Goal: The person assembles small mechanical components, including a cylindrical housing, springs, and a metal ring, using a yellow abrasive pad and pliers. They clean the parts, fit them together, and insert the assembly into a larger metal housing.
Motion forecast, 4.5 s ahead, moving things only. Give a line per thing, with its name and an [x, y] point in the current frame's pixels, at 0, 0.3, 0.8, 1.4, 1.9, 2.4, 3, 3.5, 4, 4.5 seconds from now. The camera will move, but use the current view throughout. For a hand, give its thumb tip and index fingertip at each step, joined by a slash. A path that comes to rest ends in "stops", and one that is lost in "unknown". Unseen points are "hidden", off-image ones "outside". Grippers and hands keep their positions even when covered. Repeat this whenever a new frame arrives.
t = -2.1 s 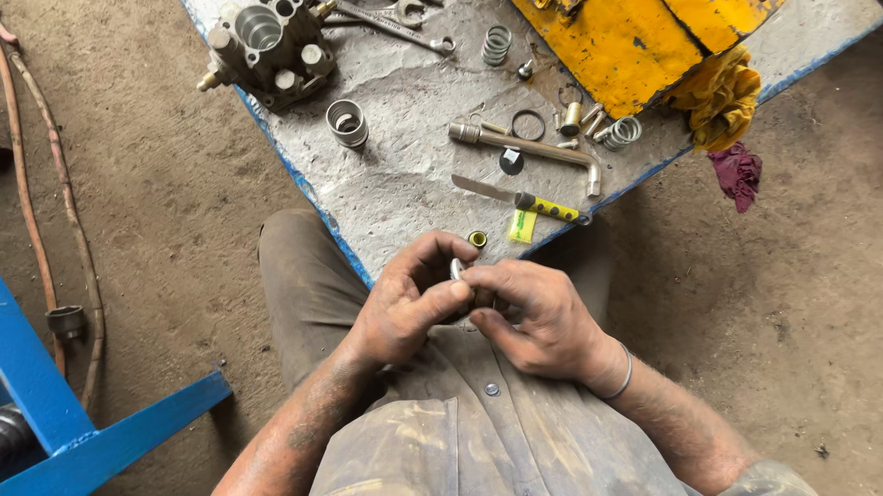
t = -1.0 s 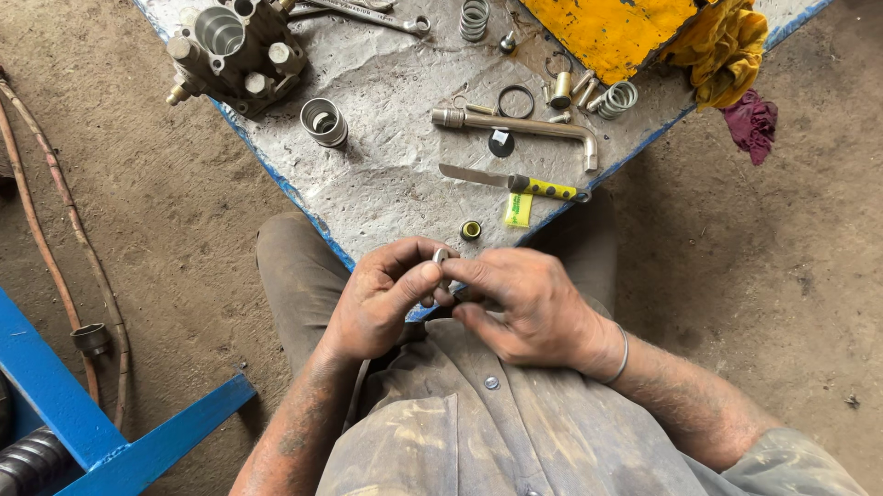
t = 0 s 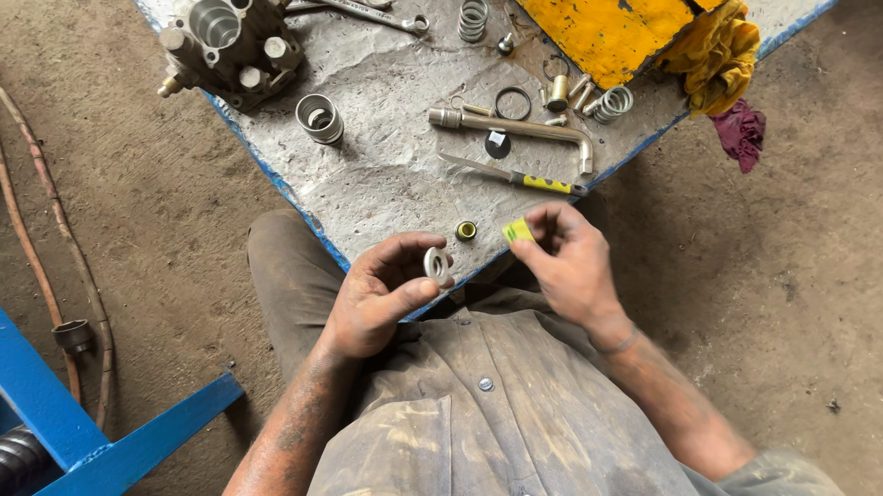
silver metal washer: [437, 266] [452, 272] [458, 277] [463, 283] [461, 286] [464, 277] [463, 279] [450, 273] [463, 263] [462, 269]
small yellow packet: [519, 233] [480, 265] [483, 266] [484, 269] [482, 272] [487, 270] [498, 258] [521, 202] stops
yellow-handled knife: [516, 178] [516, 178] [516, 178] [516, 178] [516, 178] [516, 178] [516, 178] [515, 174] [521, 160] [521, 160]
left hand: [432, 286]/[440, 244] [450, 296]/[458, 253] [460, 303]/[465, 258] [462, 300]/[463, 268] [459, 293]/[462, 271] [469, 304]/[469, 256] [451, 281]/[471, 268] [430, 276]/[466, 258] [457, 272]/[478, 263] [466, 294]/[464, 243]
right hand: [513, 239]/[523, 220] [488, 278]/[486, 256] [482, 275]/[482, 262] [484, 277]/[485, 265] [483, 281]/[484, 272] [488, 276]/[490, 269] [499, 261]/[505, 253] [523, 205]/[528, 193] [489, 291]/[469, 269] [492, 337]/[455, 279]

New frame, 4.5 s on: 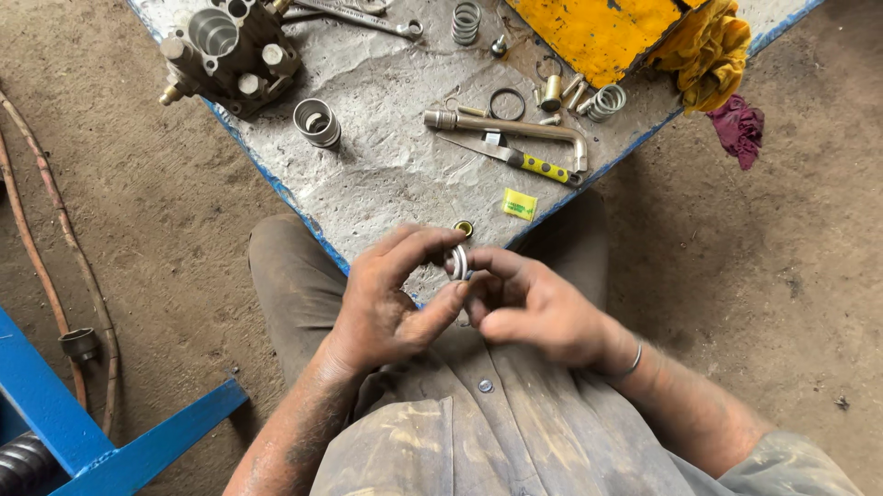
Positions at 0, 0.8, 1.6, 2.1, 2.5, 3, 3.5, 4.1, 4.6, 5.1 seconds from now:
silver metal washer: [459, 262] [434, 266] [458, 255] [472, 252] [487, 256] [489, 217] [477, 222] [531, 234] stops
left hand: [463, 286]/[460, 236] [451, 284]/[441, 218] [465, 273]/[454, 232] [443, 268]/[452, 238] [443, 268]/[457, 244] [452, 231]/[450, 218] [454, 231]/[453, 227] [458, 238]/[457, 221] [467, 216]/[459, 200] unknown
right hand: [489, 329]/[452, 272] [482, 305]/[472, 259] [471, 282]/[462, 240] [475, 269]/[460, 243] [477, 282]/[467, 262] [485, 218]/[480, 209] [477, 225]/[469, 221] [494, 117]/[496, 108] [475, 109]/[474, 98] [550, 113]/[550, 97]

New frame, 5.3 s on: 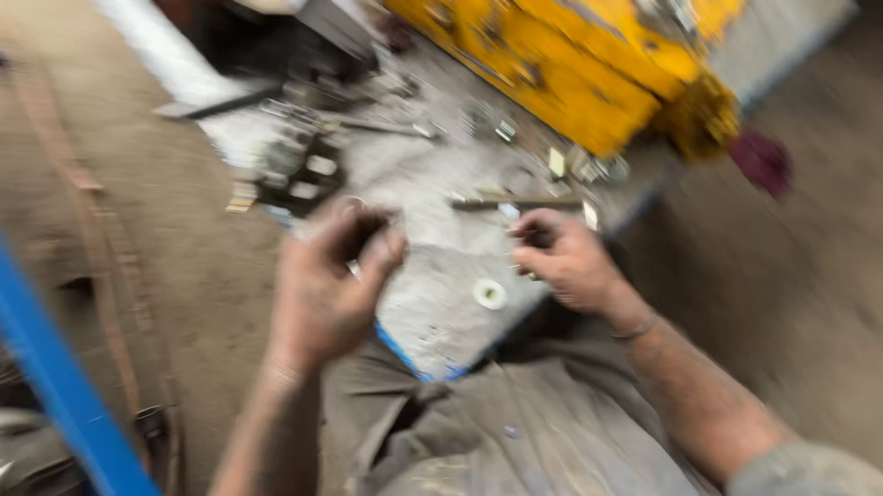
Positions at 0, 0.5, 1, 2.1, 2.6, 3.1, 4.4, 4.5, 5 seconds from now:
silver metal washer: [488, 293] [467, 305] stops
small cylindrical valve piston with yellow bore: [488, 295] [466, 303] [463, 304] stops
left hand: [384, 233]/[384, 218] [461, 314]/[458, 298] [461, 312]/[459, 295] [459, 311]/[463, 298] stops
right hand: [516, 255]/[513, 239] [474, 300]/[478, 291] [478, 305]/[474, 290] [476, 306]/[476, 300] [473, 308]/[470, 303] [471, 306]/[472, 301] [479, 306]/[467, 300] [480, 307]/[468, 300] [470, 309]/[470, 303]

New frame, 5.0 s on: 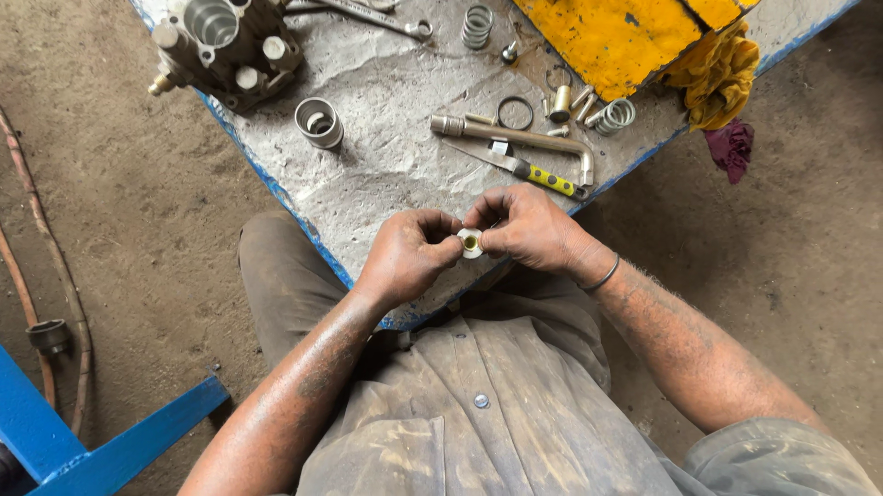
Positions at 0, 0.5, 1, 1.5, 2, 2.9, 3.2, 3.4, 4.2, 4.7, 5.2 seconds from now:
silver metal washer: [470, 242] [470, 244] [469, 242] [470, 244] [473, 246] [467, 253] [466, 246] [468, 248] [477, 240] [468, 259] [423, 257]
small cylindrical valve piston with yellow bore: [470, 242] [470, 242] [469, 242] [470, 244] [473, 246] [469, 255] [466, 247] [469, 250] [490, 235] [480, 260] [427, 250]
left hand: [461, 242]/[460, 234] [461, 242]/[457, 235] [461, 242]/[458, 236] [460, 243]/[458, 237] [461, 242]/[463, 244] [455, 248]/[459, 246] [456, 243]/[460, 238] [458, 245]/[460, 242] [463, 241]/[470, 222] [443, 262]/[456, 238] [403, 264]/[420, 233]
right hand: [470, 241]/[470, 234] [475, 244]/[469, 234] [477, 243]/[469, 232] [474, 243]/[471, 235] [472, 243]/[473, 238] [476, 249]/[472, 245] [477, 246]/[469, 239] [476, 246]/[470, 238] [503, 253]/[511, 203] [486, 286]/[485, 239] [543, 223]/[548, 200]

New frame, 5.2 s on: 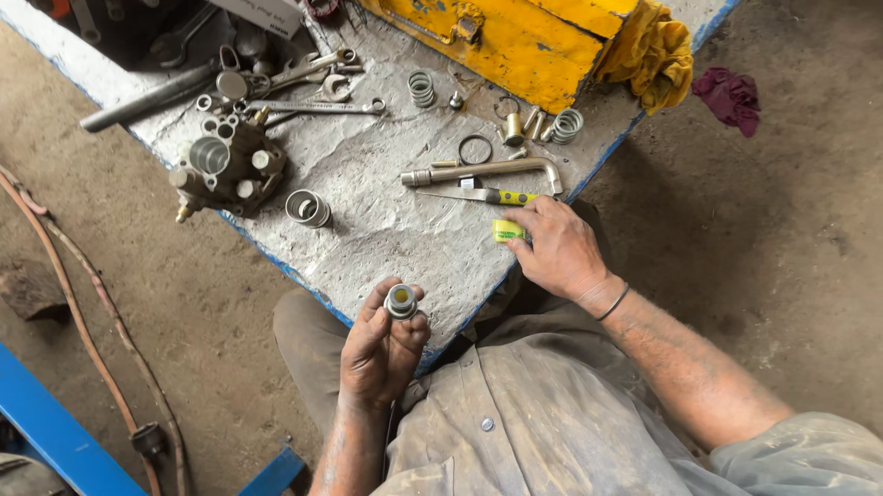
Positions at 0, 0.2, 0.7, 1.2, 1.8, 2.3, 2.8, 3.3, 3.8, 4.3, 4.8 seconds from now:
silver metal washer: [400, 304] [408, 307] [423, 318] [426, 325] [422, 316] [432, 321] [433, 319] [433, 309] [437, 307] [427, 312] [427, 306]
small yellow packet: [508, 230] [511, 238] [441, 296] [442, 302] [447, 302] [443, 296] [452, 298] stops
small cylindrical valve piston with yellow bore: [402, 298] [410, 302] [422, 328] [427, 334] [424, 322] [434, 327] [431, 324] [425, 313] [426, 307] [424, 303] [424, 294]
left hand: [381, 316]/[395, 283] [388, 317]/[402, 285] [402, 331]/[420, 295] [407, 339]/[425, 305] [414, 337]/[418, 297] [429, 341]/[439, 297] [435, 336]/[431, 300] [438, 333]/[428, 290] [434, 328]/[429, 288] [444, 328]/[423, 296] [431, 317]/[423, 292]
right hand: [510, 243]/[510, 219] [508, 247]/[514, 231] [447, 301]/[439, 294] [443, 306]/[439, 299] [447, 306]/[446, 302] [440, 298]/[439, 291] [448, 300]/[447, 294] stops

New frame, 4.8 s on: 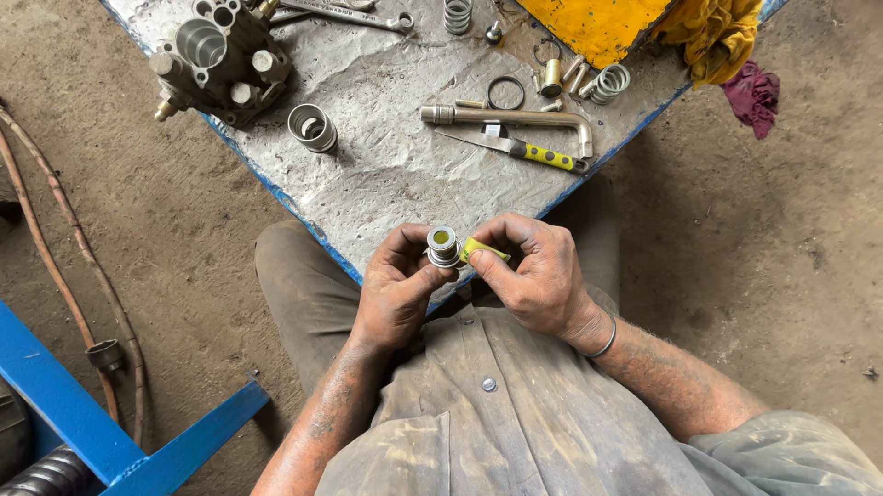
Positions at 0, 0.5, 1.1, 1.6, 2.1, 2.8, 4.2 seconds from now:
silver metal washer: [443, 255] [443, 252] [440, 257] [458, 275] [455, 252] [432, 226] [445, 248]
small yellow packet: [481, 251] [471, 258] [494, 215] [507, 206] stops
small cylindrical valve piston with yellow bore: [441, 242] [446, 236] [436, 246] [450, 264] [452, 239] [435, 210] [450, 234]
left hand: [446, 268]/[440, 240] [450, 262]/[435, 225] [445, 271]/[427, 238] [449, 287]/[442, 214] [457, 263]/[439, 204] [444, 232]/[405, 184] [452, 263]/[436, 224]
right hand: [474, 251]/[474, 247] [463, 258]/[465, 249] [501, 205]/[500, 197] [476, 269]/[452, 241] [475, 269]/[461, 227] [467, 304]/[450, 210] [495, 287]/[483, 207]

